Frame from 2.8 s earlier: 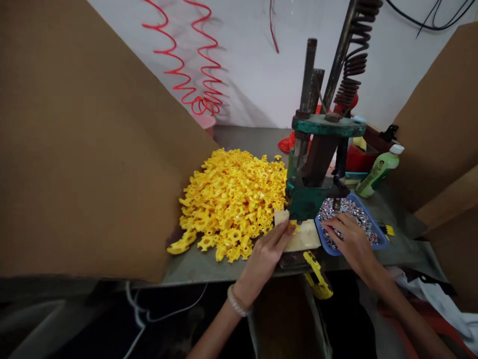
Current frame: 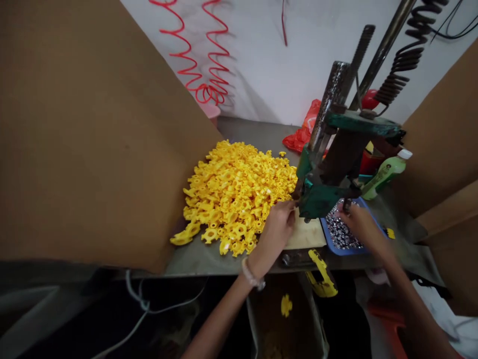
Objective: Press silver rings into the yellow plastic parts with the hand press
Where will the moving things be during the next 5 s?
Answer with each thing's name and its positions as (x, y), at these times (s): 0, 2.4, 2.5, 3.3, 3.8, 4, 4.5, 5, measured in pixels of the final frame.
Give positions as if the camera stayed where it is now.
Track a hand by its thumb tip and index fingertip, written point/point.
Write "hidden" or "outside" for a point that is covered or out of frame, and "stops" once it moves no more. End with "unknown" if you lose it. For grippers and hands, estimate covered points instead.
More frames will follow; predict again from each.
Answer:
black press lever with red knob: (358, 145) (423, 147) (381, 143) (381, 143) (381, 143) (381, 143) (381, 143) (439, 229)
yellow plastic part: hidden (304, 256) (295, 314) hidden hidden hidden hidden hidden
left hand: (288, 216)/(302, 206) (302, 246)/(304, 220) (276, 219)/(285, 206) (298, 230)/(301, 219) (306, 234)/(304, 221) (303, 234)/(303, 221) (305, 228)/(303, 220) (305, 229)/(303, 218)
right hand: (338, 209)/(340, 210) (472, 153)/(445, 130) (368, 186)/(364, 179) (335, 224)/(332, 226) (314, 222)/(310, 225) (303, 225)/(302, 225) (424, 55)/(396, 85) unknown

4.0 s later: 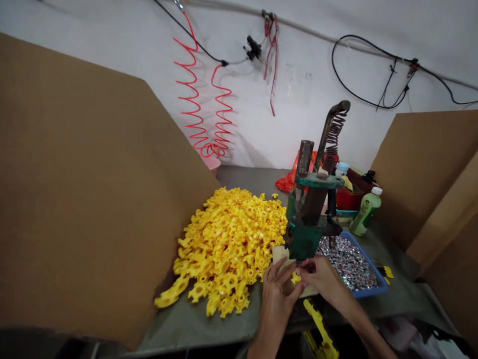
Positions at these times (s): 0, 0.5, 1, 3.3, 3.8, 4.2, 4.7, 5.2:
black press lever with red knob: (332, 197) (332, 197) (374, 254) (332, 189) (334, 192) stops
right hand: (298, 269)/(297, 270) (356, 136)/(348, 149) outside/(430, 306) (336, 148)/(326, 155) (336, 148)/(324, 154) (333, 264)/(332, 265) (335, 266)/(328, 270) (312, 270)/(309, 268)

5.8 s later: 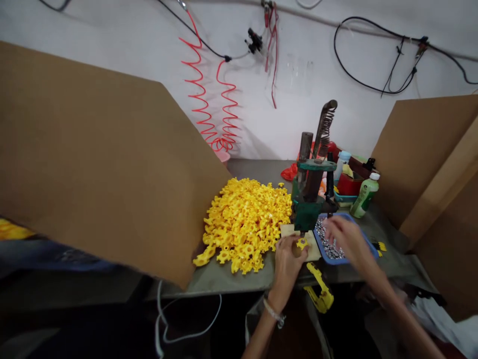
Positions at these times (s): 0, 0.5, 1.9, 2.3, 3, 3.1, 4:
black press lever with red knob: (331, 177) (341, 174) (328, 173) (328, 173) (328, 173) (327, 173) (324, 175)
yellow plastic part: hidden hidden (282, 236) (299, 244) (299, 240) (301, 240) hidden
left hand: (304, 246)/(301, 238) (303, 243)/(300, 235) (287, 238)/(284, 228) (302, 251)/(298, 238) (303, 244)/(298, 234) (303, 244)/(297, 234) (271, 249)/(275, 242)
right hand: (323, 218)/(324, 229) (347, 140)/(341, 159) (327, 233)/(324, 235) (307, 239)/(305, 241) (343, 124)/(340, 130) unknown

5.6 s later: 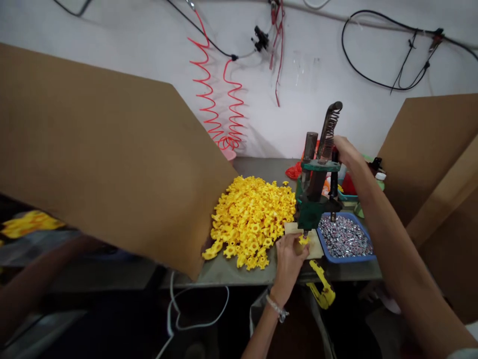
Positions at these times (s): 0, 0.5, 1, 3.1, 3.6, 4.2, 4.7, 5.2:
black press lever with red knob: (335, 177) (349, 177) (333, 176) stops
yellow plastic part: (304, 240) (305, 254) hidden hidden hidden hidden hidden hidden
left hand: (305, 246)/(302, 236) (304, 259)/(303, 248) (268, 244)/(268, 242) (307, 245)/(306, 233) (307, 245)/(306, 233) (274, 238)/(279, 234) (301, 245)/(305, 239) (304, 247)/(304, 236)
right hand: (329, 126)/(325, 137) (392, 172)/(373, 169) (333, 245)/(330, 245) (347, 127)/(341, 142) unknown

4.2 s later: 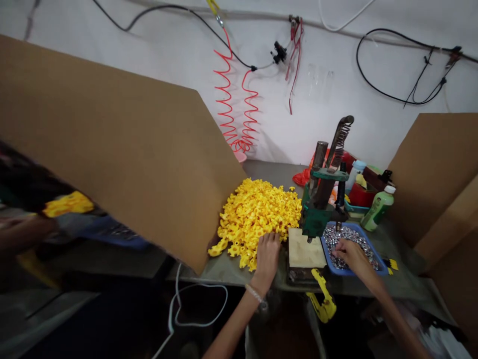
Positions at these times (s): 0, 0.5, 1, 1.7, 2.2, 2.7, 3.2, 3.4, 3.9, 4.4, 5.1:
black press lever with red knob: (342, 186) (342, 186) (342, 186) (342, 186) (342, 186) (373, 232) (343, 187) stops
yellow plastic part: hidden hidden hidden hidden hidden hidden hidden (283, 241) (308, 252) stops
left hand: (277, 242)/(282, 238) (305, 251)/(309, 246) (307, 254)/(308, 243) (314, 258)/(314, 245) (311, 251)/(310, 241) (310, 252)/(310, 242) (274, 249)/(280, 239) (281, 246)/(285, 237) (309, 255)/(310, 250) (311, 253)/(311, 248) (312, 253)/(310, 241)
right hand: (334, 253)/(336, 255) (324, 245)/(325, 250) (307, 247)/(309, 249) (308, 248)/(315, 257) unknown

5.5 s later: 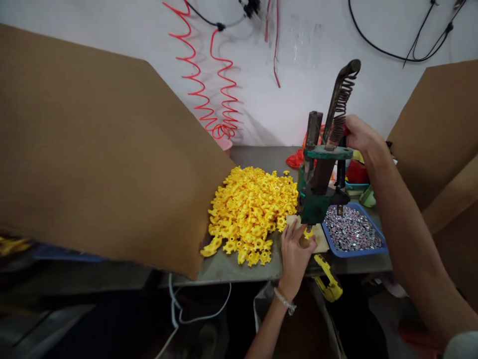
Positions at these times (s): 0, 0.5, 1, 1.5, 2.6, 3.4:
black press lever with red knob: (342, 166) (363, 167) (339, 166) (339, 166) (356, 165) (339, 167)
yellow plastic part: (308, 234) (308, 257) hidden hidden hidden hidden
left hand: (310, 237)/(308, 227) (305, 248)/(309, 233) (284, 211)/(287, 207) (310, 242)/(304, 229) (310, 237)/(300, 223) (278, 221)/(280, 215)
right hand: (348, 104)/(333, 121) (435, 156)/(393, 152) (333, 232)/(333, 234) (321, 233)/(320, 235) (356, 114)/(345, 128) unknown

